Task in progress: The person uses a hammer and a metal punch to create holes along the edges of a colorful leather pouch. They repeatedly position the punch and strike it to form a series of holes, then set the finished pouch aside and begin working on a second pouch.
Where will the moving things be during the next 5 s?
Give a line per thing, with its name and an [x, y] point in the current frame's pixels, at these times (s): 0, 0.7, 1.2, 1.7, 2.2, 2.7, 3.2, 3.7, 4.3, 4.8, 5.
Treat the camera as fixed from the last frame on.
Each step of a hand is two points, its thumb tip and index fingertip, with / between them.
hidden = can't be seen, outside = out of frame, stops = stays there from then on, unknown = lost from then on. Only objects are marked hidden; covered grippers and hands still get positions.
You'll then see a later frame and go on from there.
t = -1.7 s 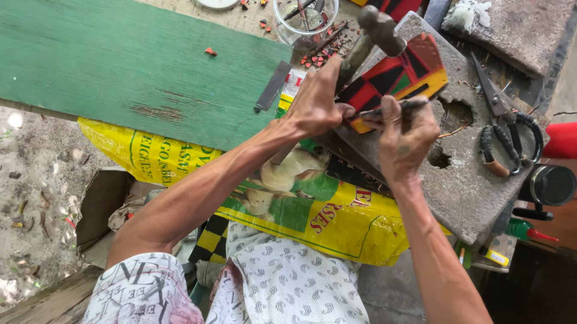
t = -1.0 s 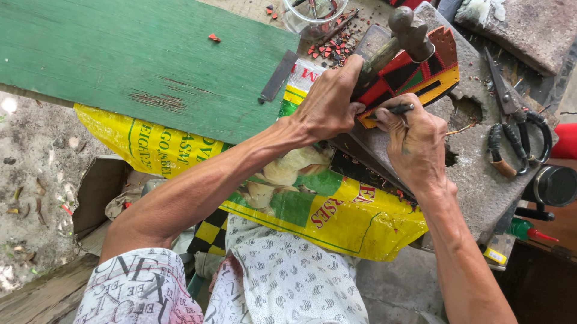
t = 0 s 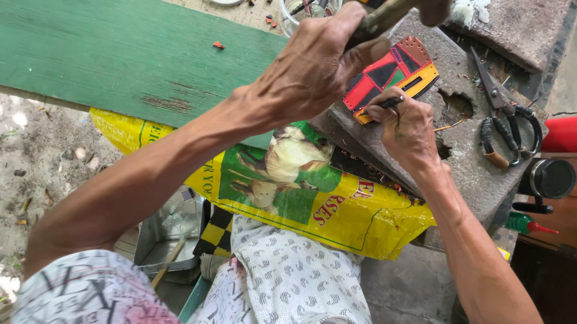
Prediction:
ball-peen hammer: [379, 20] [385, 82] [406, 69] [336, 101] [335, 99] [336, 99] [347, 87] [416, 48] [379, 89] [379, 94] [390, 80]
left hand: [378, 51]/[354, 40] [370, 98]/[348, 86] [387, 80]/[379, 69] [314, 121]/[310, 110] [309, 117]/[307, 104] [311, 114]/[311, 102] [339, 102]/[326, 90] [395, 87]/[368, 74] [364, 109]/[345, 94] [372, 109]/[354, 92] [360, 111]/[346, 98]
right hand: [374, 100]/[374, 106] [370, 100]/[371, 96] [371, 101]/[376, 105] [377, 103]/[386, 105] [388, 104]/[387, 108] [375, 106]/[380, 107] [375, 107]/[377, 107] [373, 107]/[380, 110] [374, 107]/[376, 103] stops

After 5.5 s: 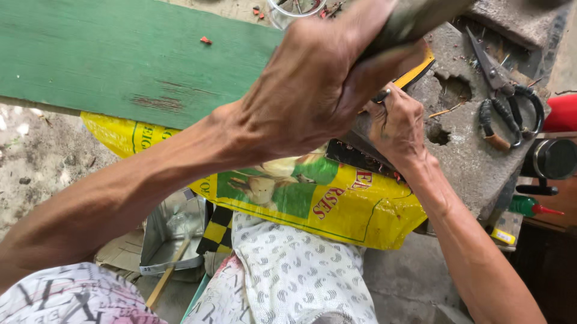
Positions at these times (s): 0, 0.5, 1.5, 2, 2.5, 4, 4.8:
ball-peen hammer: [410, 20] [248, 101] [204, 110] [204, 110] [204, 110] [204, 111] [183, 114]
patchwork leather pouch with yellow band: [415, 70] [415, 70] [367, 136] [363, 136] [364, 124] [396, 90] [398, 98]
black metal hole punch: [381, 95] [374, 93] hidden hidden [412, 100] hidden [467, 123]
left hand: [395, 69]/[383, 47] [255, 112]/[247, 96] [323, 57]/[358, 88] [353, 116]/[362, 96] [354, 114]/[367, 116] [248, 104]/[244, 85] outside
right hand: [365, 100]/[368, 97] [362, 98]/[371, 100] [382, 93]/[371, 94] [392, 82]/[383, 89] [398, 112]/[398, 99] [441, 100]/[444, 94] [462, 130]/[465, 119]

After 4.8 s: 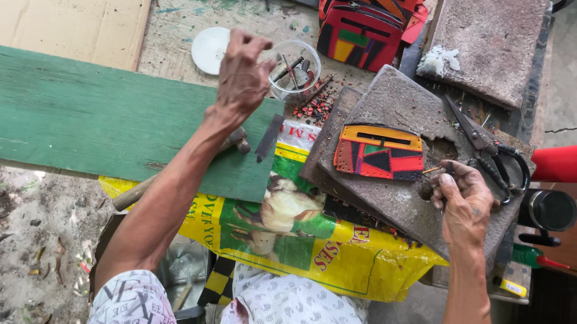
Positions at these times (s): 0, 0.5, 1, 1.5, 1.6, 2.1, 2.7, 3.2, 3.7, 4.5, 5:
patchwork leather pouch with yellow band: [380, 152] [380, 152] [380, 152] [380, 152] [380, 152] [384, 171] [381, 173] [380, 169] [368, 172] stops
black metal hole punch: [448, 169] [433, 130] [289, 72] stops
slim brown metal punch: [316, 93] [324, 87] [332, 81] [400, 138] [460, 138] [442, 164] [432, 162] [423, 161] [404, 144] [378, 137] [375, 137]
left hand: [274, 61]/[272, 49] [326, 97]/[322, 95] [331, 92]/[330, 66] [379, 127]/[375, 122] [354, 140]/[343, 111] [340, 168]/[338, 140] [342, 212]/[341, 178] [337, 194]/[340, 180] [351, 203]/[334, 184] [343, 191]/[334, 186] [342, 191]/[335, 184]
right hand: [445, 175]/[447, 164] [418, 137]/[438, 130] [398, 73]/[401, 61] [434, 131]/[428, 131] [460, 134]/[451, 135] [421, 165]/[423, 158] [403, 165]/[418, 154] [401, 163]/[413, 152] [412, 136]/[390, 152] [361, 135]/[368, 137] [357, 134]/[365, 138]

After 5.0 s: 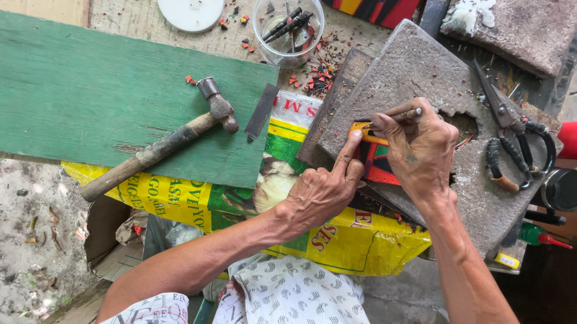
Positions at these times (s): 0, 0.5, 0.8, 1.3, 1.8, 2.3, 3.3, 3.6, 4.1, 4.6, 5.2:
ball-peen hammer: [170, 143] [170, 143] [170, 143] [170, 143] [172, 143] [287, 108] [421, 86] [433, 91] [405, 117] [283, 112] [237, 119]
left hand: [350, 175]/[343, 168] [355, 177]/[344, 167] [358, 179]/[343, 167] [357, 178]/[343, 168] [241, 143]/[214, 110] [299, 140]/[288, 132] [413, 130]/[381, 106] [415, 127]/[381, 110] [419, 133]/[384, 111] [311, 121]/[291, 115] [248, 131]/[237, 124]
right hand: [377, 114]/[387, 119] [375, 117]/[384, 120] [376, 118]/[382, 120] [375, 118]/[384, 121] [376, 113]/[387, 122] [372, 115]/[383, 123] [370, 122]/[379, 126] [371, 121]/[379, 124] [375, 115]/[382, 119] [379, 117]/[385, 123] [367, 120]/[376, 125]

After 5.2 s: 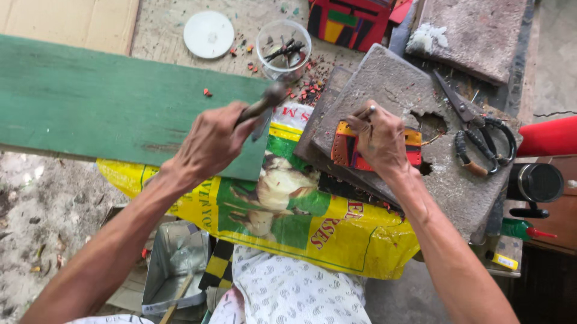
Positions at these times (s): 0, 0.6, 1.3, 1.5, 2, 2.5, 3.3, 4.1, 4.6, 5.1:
ball-peen hammer: [248, 112] [288, 112] [205, 140] [205, 140] [202, 137] [334, 93] [244, 121] [193, 139] stops
patchwork leather pouch with yellow band: [365, 148] [365, 148] [374, 161] [372, 161] [360, 141] [370, 138] [370, 138] [364, 160] [322, 189] [224, 228]
slim brown metal punch: [365, 114] [359, 110] [362, 110] [362, 110] [365, 110] [353, 108] [351, 106] hidden hidden hidden
left hand: [256, 122]/[247, 118] [299, 120]/[284, 117] [355, 151]/[347, 113] [357, 149]/[352, 115] [234, 133]/[220, 123] [334, 110]/[316, 103] [249, 133]/[240, 125] [349, 129]/[356, 126] [310, 135]/[312, 158] [269, 168]/[276, 183]
right hand: [349, 117]/[357, 121] [347, 116]/[356, 117] [400, 101]/[390, 105] [404, 99]/[395, 104] [350, 108]/[352, 110] [337, 111]/[345, 114] [340, 111]/[346, 113] [381, 138]/[374, 131] [323, 172]/[330, 164] [277, 207]/[283, 218]

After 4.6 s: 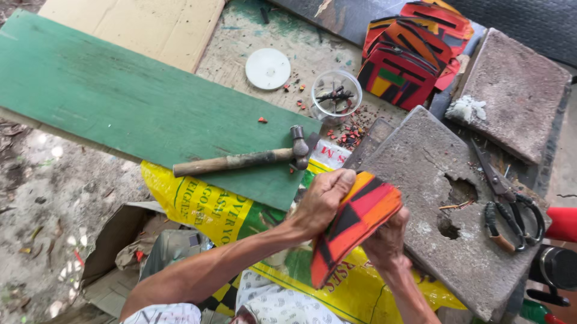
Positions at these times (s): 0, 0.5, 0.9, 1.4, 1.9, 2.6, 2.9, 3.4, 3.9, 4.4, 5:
patchwork leather pouch with yellow band: [355, 225] [263, 243] [196, 115] stops
patchwork leather pouch with red band: [395, 79] [395, 79] [395, 79] [418, 86] [430, 94] [384, 170] [388, 156] [402, 152] [388, 163] [392, 162] [386, 173]
left hand: [353, 171]/[348, 194] [317, 195]/[318, 210] [199, 76]/[183, 86] [392, 70]/[420, 50] [409, 104]/[412, 82] [371, 144]/[378, 142] [372, 149]/[371, 137] [379, 159]/[367, 118] [355, 145]/[365, 137] [366, 122]/[375, 137] [364, 167]/[380, 155]
right hand: [353, 209]/[361, 202] [313, 233]/[315, 245] [429, 177]/[430, 161] [426, 179]/[441, 167] [437, 176]/[452, 164] [399, 185]/[384, 170] [408, 186]/[399, 171] [420, 193]/[426, 176] [465, 177]/[432, 165] [429, 172]/[432, 164] [462, 183]/[457, 181]

